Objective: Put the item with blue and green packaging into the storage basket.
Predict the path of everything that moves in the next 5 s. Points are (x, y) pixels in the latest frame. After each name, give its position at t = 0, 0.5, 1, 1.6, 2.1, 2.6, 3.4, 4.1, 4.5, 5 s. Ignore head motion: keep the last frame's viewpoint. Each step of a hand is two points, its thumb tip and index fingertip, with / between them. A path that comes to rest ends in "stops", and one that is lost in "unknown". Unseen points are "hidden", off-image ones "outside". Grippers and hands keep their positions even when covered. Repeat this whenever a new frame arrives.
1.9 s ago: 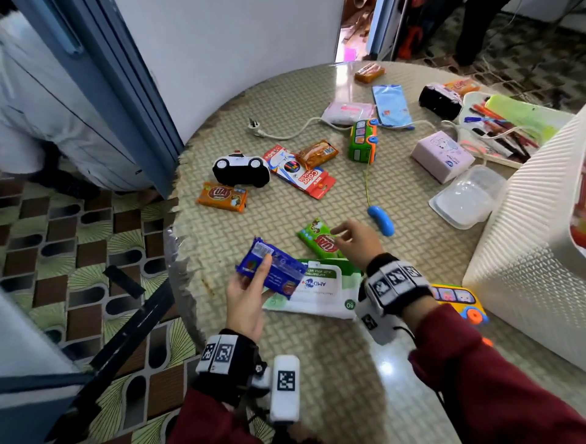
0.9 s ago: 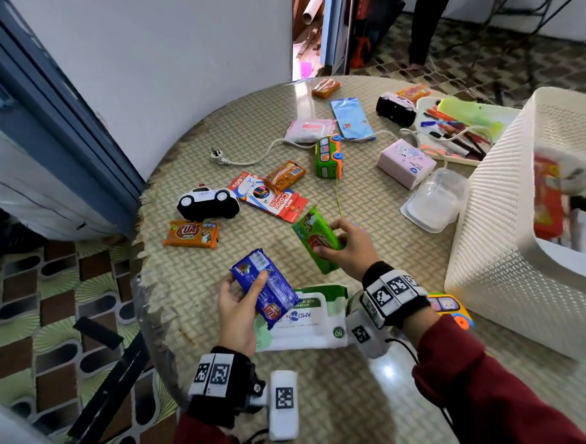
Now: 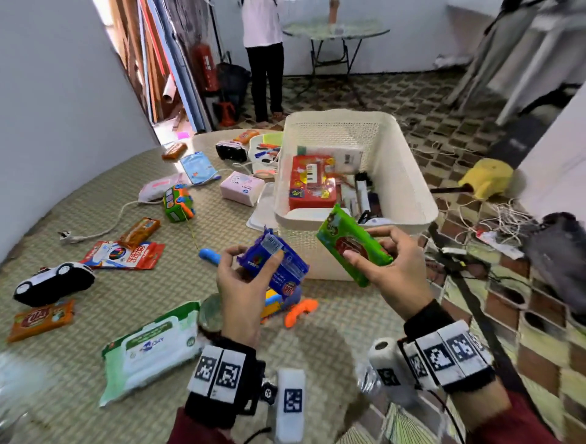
blue snack packet: (274, 264) (398, 211) (390, 181) (370, 184) (411, 180) (420, 172) (407, 180) (418, 166) (405, 177) (389, 203)
green snack packet: (353, 244) (499, 204) (462, 157) (382, 131) (366, 144) (362, 168) (357, 179) (384, 185) (360, 174) (358, 180)
left hand: (273, 256)/(249, 252) (400, 200)/(379, 197) (388, 171)/(373, 168) (367, 175)/(349, 163) (406, 177)/(398, 168) (415, 169)/(413, 159) (409, 179)/(397, 169) (414, 160)/(417, 167) (407, 182)/(386, 163) (396, 202)/(372, 199)
right hand: (343, 255)/(361, 237) (492, 206)/(502, 188) (459, 160)/(464, 142) (384, 131)/(373, 118) (366, 139)/(362, 136) (365, 163)/(357, 170) (361, 174)/(354, 183) (388, 179)/(385, 185) (364, 168)/(359, 173) (361, 175)/(357, 180)

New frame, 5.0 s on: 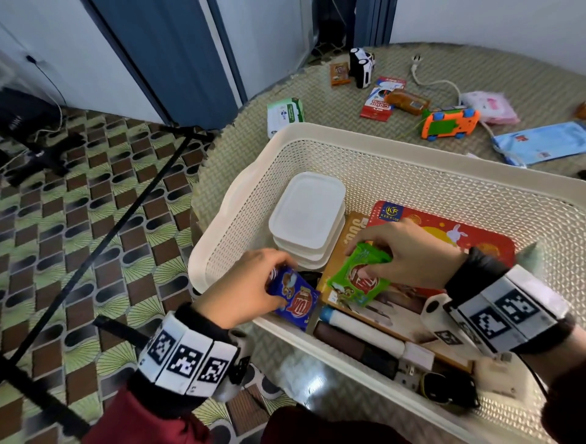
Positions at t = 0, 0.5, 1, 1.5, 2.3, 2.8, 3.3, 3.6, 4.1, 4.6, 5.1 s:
blue snack packet: (293, 296) (290, 300) (287, 299) (293, 301) (285, 305) stops
green snack packet: (360, 274) (333, 278) (324, 277) (328, 277) (334, 279) (306, 299) (300, 311) (299, 314) (297, 309) stops
left hand: (286, 302)/(302, 265) (282, 310)/(296, 277) (279, 310)/(293, 277) (281, 309)/(294, 282) (233, 231)/(222, 197) (229, 236)/(224, 198) (228, 236)/(222, 198) stops
right hand: (356, 272)/(344, 255) (332, 268)/(309, 258) (309, 280)/(301, 267) (311, 271)/(309, 261) (325, 277)/(312, 245) (324, 301)/(308, 288) (316, 305)/(308, 296) (319, 305)/(313, 307) (313, 322)/(304, 293) (313, 307)/(304, 290) (305, 301)/(299, 257)

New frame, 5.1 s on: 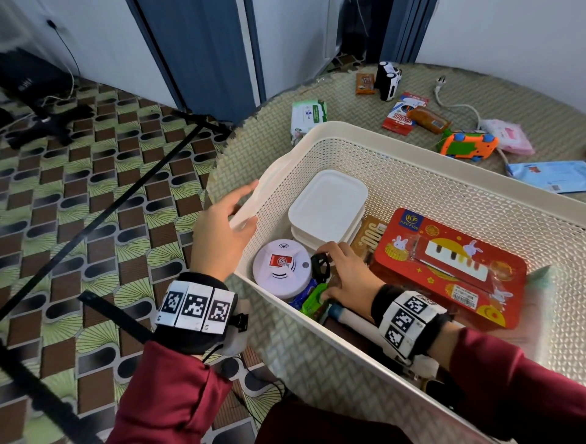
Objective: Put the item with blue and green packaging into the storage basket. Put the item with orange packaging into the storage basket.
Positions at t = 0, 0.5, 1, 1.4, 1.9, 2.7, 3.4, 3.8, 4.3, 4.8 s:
left hand: (256, 220)/(254, 179) (255, 218)/(256, 181) (222, 243)/(229, 220) (141, 256)/(147, 238) (46, 288)/(51, 276) (104, 184)/(110, 177) (193, 115)/(199, 112) (226, 98)/(232, 96) (274, 79)/(280, 76) (347, 65)/(352, 67)
right hand: (320, 295)/(317, 251) (321, 298)/(317, 248) (322, 250)/(315, 240) (196, 217)/(198, 230) (114, 283)/(121, 294) (208, 191)/(208, 192) (239, 163)/(233, 155) (247, 143)/(242, 134) (282, 117)/(278, 108) (340, 92)/(339, 86)

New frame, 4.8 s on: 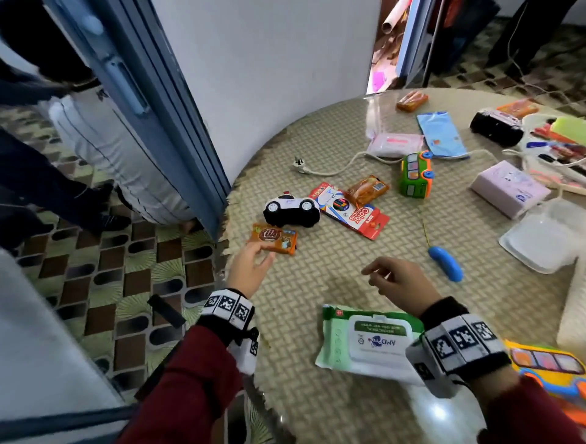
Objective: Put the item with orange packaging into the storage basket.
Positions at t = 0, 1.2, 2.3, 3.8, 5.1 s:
orange snack packet: (274, 239) (295, 223) (302, 221) outside outside
orange snack packet: (367, 190) (365, 189) (364, 212) outside outside
left hand: (273, 252)/(273, 246) (305, 224)/(297, 215) (312, 218)/(304, 208) outside outside
right hand: (372, 276)/(362, 276) (371, 203)/(367, 195) (363, 213)/(371, 196) outside unknown

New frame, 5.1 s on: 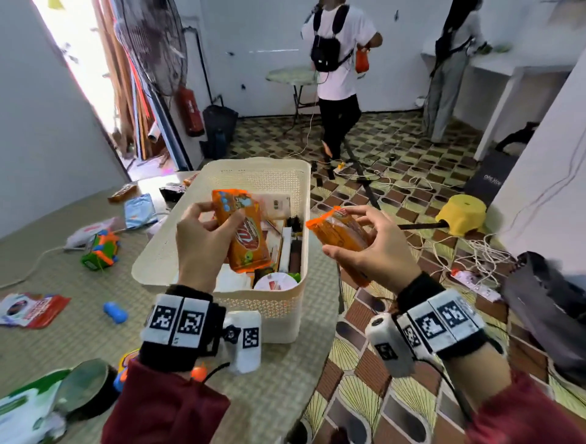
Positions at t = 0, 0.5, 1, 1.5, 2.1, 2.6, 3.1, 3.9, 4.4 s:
orange snack packet: (241, 230) (228, 172) (202, 198) (216, 238) (218, 258) stops
orange snack packet: (342, 241) (285, 167) (229, 165) (221, 197) (219, 198) (231, 209) (231, 223) (220, 259) (219, 264)
left hand: (243, 207)/(224, 201) (222, 163)/(206, 161) (191, 191)/(173, 195) (203, 231)/(190, 238) (218, 253)/(202, 260) (220, 248)/(208, 254) (215, 254)/(186, 257) (219, 274)/(183, 267) (218, 273)/(183, 265)
right hand: (325, 251)/(343, 212) (275, 174)/(277, 144) (229, 173)/(217, 151) (224, 200)/(209, 190) (227, 202)/(209, 190) (231, 211)/(213, 200) (245, 227)/(223, 216) (211, 256)/(203, 247) (224, 266)/(201, 255)

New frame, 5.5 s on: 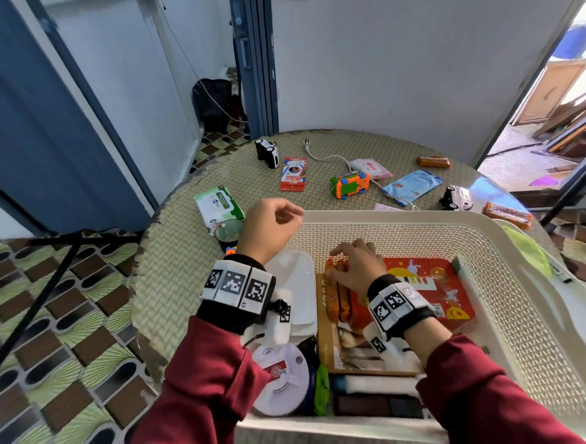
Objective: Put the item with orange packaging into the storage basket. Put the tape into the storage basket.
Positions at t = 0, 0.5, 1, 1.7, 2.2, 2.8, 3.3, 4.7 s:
orange snack packet: (343, 295) (338, 280) stops
dark roll of tape: (230, 234) (230, 234) (230, 234) (230, 234) (230, 234) (225, 233) (200, 183) (276, 364)
left hand: (297, 215)/(300, 211) (200, 207)/(203, 199) (124, 211)/(129, 204) (170, 286)/(169, 262) (188, 305)/(182, 267) (186, 301)/(182, 266) (184, 279)/(183, 266) (229, 321)/(223, 285)
right hand: (328, 268)/(332, 252) (286, 215)/(281, 214) (187, 185)/(184, 185) (190, 267)/(185, 266) (218, 243)/(228, 232) (208, 233)/(238, 216) (178, 177)/(218, 170) (279, 400)/(254, 328)

